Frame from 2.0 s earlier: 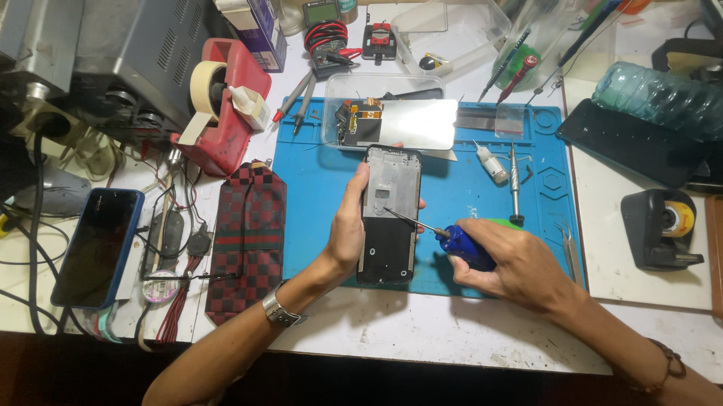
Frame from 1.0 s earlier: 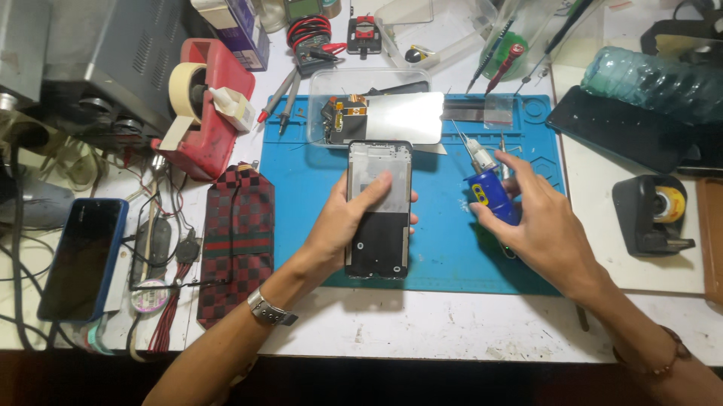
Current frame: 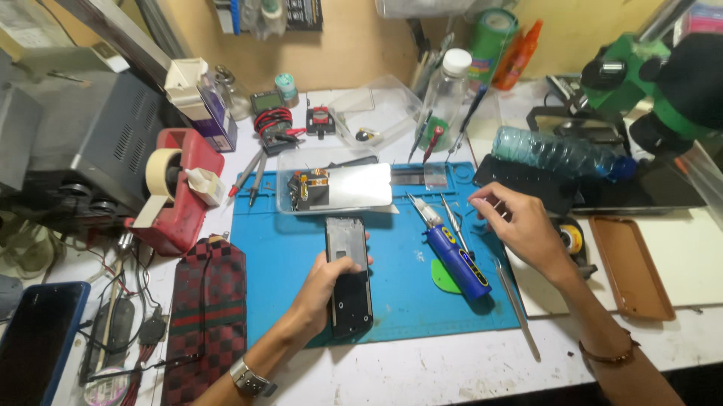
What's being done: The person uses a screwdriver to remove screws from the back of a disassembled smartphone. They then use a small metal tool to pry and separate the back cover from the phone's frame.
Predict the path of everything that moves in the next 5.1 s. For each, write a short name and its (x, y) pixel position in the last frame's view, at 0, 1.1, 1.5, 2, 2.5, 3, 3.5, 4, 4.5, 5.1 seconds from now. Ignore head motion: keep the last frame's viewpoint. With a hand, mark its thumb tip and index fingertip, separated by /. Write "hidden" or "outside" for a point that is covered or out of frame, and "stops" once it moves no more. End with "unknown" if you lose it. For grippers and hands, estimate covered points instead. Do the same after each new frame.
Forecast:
disassembled smartphone frame: (349, 276) (348, 277) (348, 279) (348, 277) (349, 279) (349, 276) (353, 279) (351, 282) (300, 252) (319, 265)
metal tweezers: (517, 309) (517, 309) (517, 309) (517, 309) (517, 309) (517, 309) (514, 292) (432, 308) (361, 271) (367, 280)
clear white-capped bottle of green liquid: (443, 104) (533, 63) (535, 70) (512, 105) stops
left hand: (364, 264)/(356, 243) (355, 266)/(366, 236) (355, 268)/(365, 238) (356, 267)/(365, 238) (357, 268)/(367, 240) (361, 269)/(372, 240) (361, 262)/(366, 239) (367, 259)/(363, 253) (294, 230)/(305, 209) (323, 251)/(323, 239)
right hand: (475, 201)/(472, 198) (511, 68)/(547, 47) (505, 74)/(576, 46) (449, 75)/(439, 72) (457, 58)/(448, 52) (459, 73)/(445, 52) (502, 294)/(509, 284) (432, 332)/(449, 297) (388, 284)/(385, 279) (382, 290)/(384, 284)

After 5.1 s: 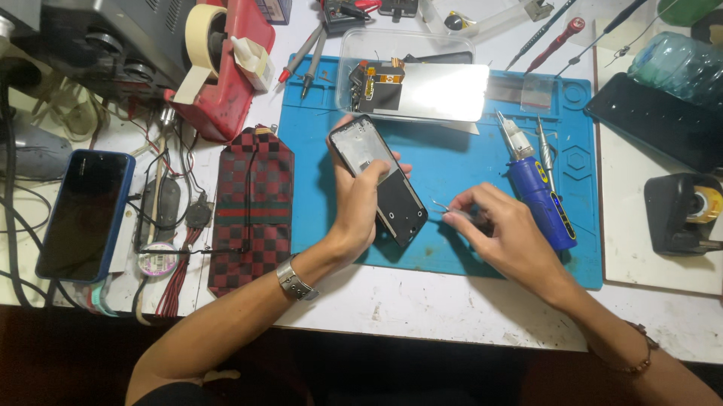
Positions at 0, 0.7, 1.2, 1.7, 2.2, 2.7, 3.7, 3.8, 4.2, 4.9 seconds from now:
disassembled smartphone frame: (378, 180) (378, 195) (378, 196) (378, 197) (379, 199) (377, 197) (378, 200) stops
metal tweezers: (465, 218) (463, 230) (462, 229) (461, 230) (458, 226) (452, 216) (418, 176) (423, 185) (420, 181) (409, 171)
left hand: (387, 165)/(387, 150) (367, 148)/(355, 126) (365, 146)/(362, 126) (363, 146)/(361, 129) (364, 151)/(363, 132) (362, 150)/(362, 132) (369, 151)/(370, 131) (370, 150)/(371, 130) (371, 152)/(370, 132) (373, 157)/(374, 136)
right hand: (446, 221)/(450, 214) (446, 228)/(451, 224) (447, 229)/(452, 224) (446, 230)/(450, 225) (445, 227)/(450, 225) (433, 219)/(439, 217) (406, 182)/(414, 181) (411, 189)/(419, 187) (409, 187)/(416, 188) (403, 180)/(412, 180)

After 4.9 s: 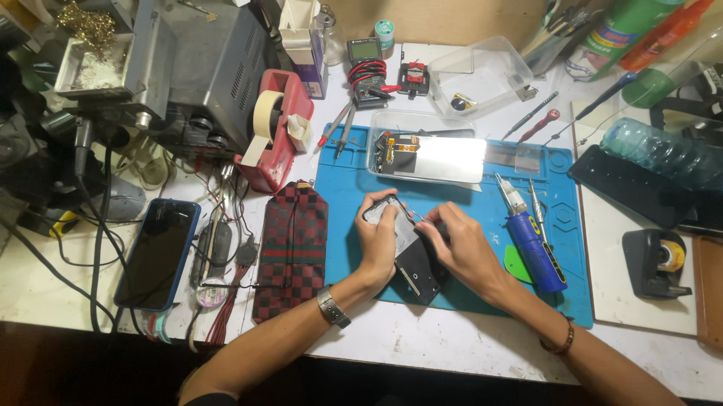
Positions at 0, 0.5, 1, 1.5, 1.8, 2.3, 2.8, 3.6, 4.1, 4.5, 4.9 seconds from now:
disassembled smartphone frame: (402, 248) (406, 250) (405, 252) (409, 253) (407, 253) (411, 252) (413, 251) (417, 250) (418, 251) (422, 256) (422, 260)
metal tweezers: (432, 226) (435, 226) (438, 235) (450, 244) (437, 226) (447, 234) (444, 224) (443, 223) (446, 222) (460, 218) (469, 220)
left hand: (398, 210)/(399, 193) (399, 209)/(401, 193) (399, 212)/(402, 194) (403, 214)/(405, 198) (402, 216)/(404, 199) (404, 215)/(408, 196) (407, 214)/(410, 195) (411, 215)/(413, 198) (413, 215)/(417, 200) (422, 217)/(424, 190) (433, 220)/(441, 201)
right hand: (422, 230)/(430, 231) (424, 227)/(431, 228) (427, 234)/(434, 236) (436, 242)/(440, 244) (423, 226)/(430, 228) (429, 229)/(437, 230) (426, 219)/(434, 222) (427, 216)/(434, 216) (431, 215)/(436, 215) (445, 216)/(449, 212) (452, 218)/(456, 215)

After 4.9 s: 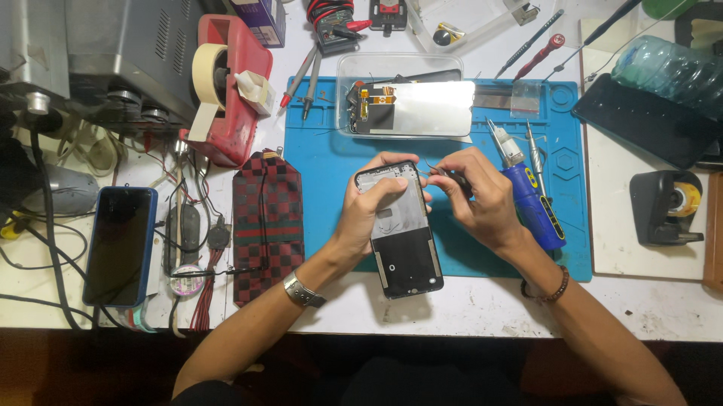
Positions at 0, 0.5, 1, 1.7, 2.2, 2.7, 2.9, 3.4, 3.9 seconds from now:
metal tweezers: (452, 176) (481, 160) (460, 178) (463, 188) (504, 209) (485, 212) (494, 213) (489, 208) (496, 209)
left hand: (407, 183)/(417, 157) (406, 187)/(415, 166) (409, 204)/(419, 169) (399, 193)/(408, 162) (394, 185)/(402, 152) stops
right hand: (432, 175)/(437, 172) (461, 160)/(466, 157) (420, 188)/(425, 167) (442, 175)/(430, 172) (487, 171)/(482, 179) (498, 164)/(484, 168) (496, 169)/(491, 174) stops

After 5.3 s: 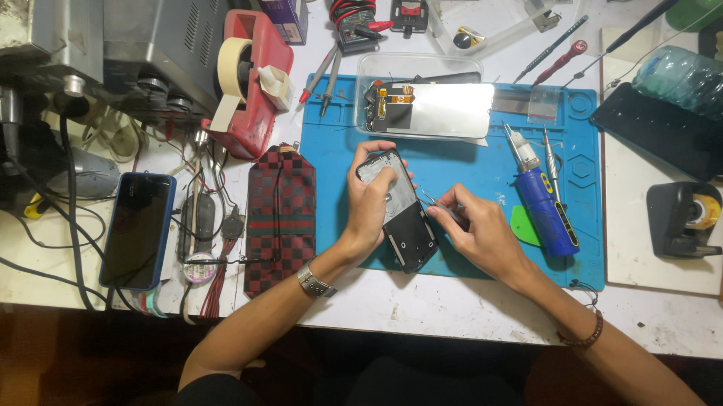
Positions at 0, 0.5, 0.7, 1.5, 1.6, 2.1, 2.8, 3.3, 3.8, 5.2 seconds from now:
metal tweezers: (447, 211) (445, 202) (444, 207) (444, 192) (441, 194) (444, 202) (445, 205) (446, 205) (461, 227) (463, 230)
right hand: (434, 212)/(442, 212) (425, 199)/(437, 205) (424, 204)/(435, 208) (424, 188)/(431, 181) (423, 189)/(429, 189) (422, 197)/(430, 195) (420, 200)/(432, 201) (424, 200)/(436, 201) (438, 225)/(450, 224) (442, 229)/(453, 228)

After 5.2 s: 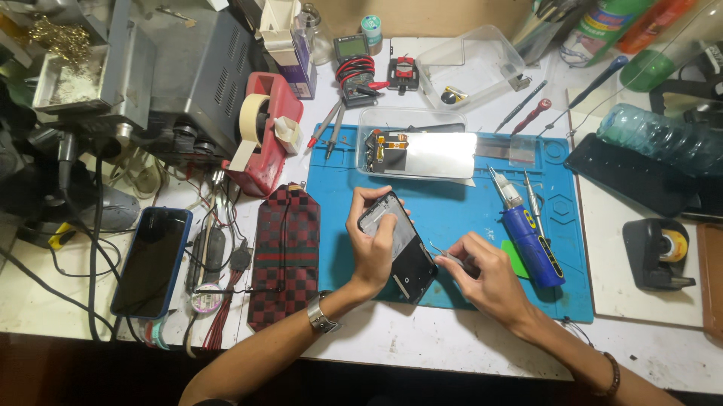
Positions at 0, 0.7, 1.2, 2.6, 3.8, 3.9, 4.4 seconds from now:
metal tweezers: (456, 261) (432, 221) (433, 224) (425, 233) (441, 247) (448, 252) (447, 246)
right hand: (437, 260)/(448, 259) (411, 218)/(422, 222) (411, 221)/(425, 224) (404, 228)/(421, 232) (423, 243)/(436, 243) (432, 250)/(443, 250) (430, 242)/(435, 243)

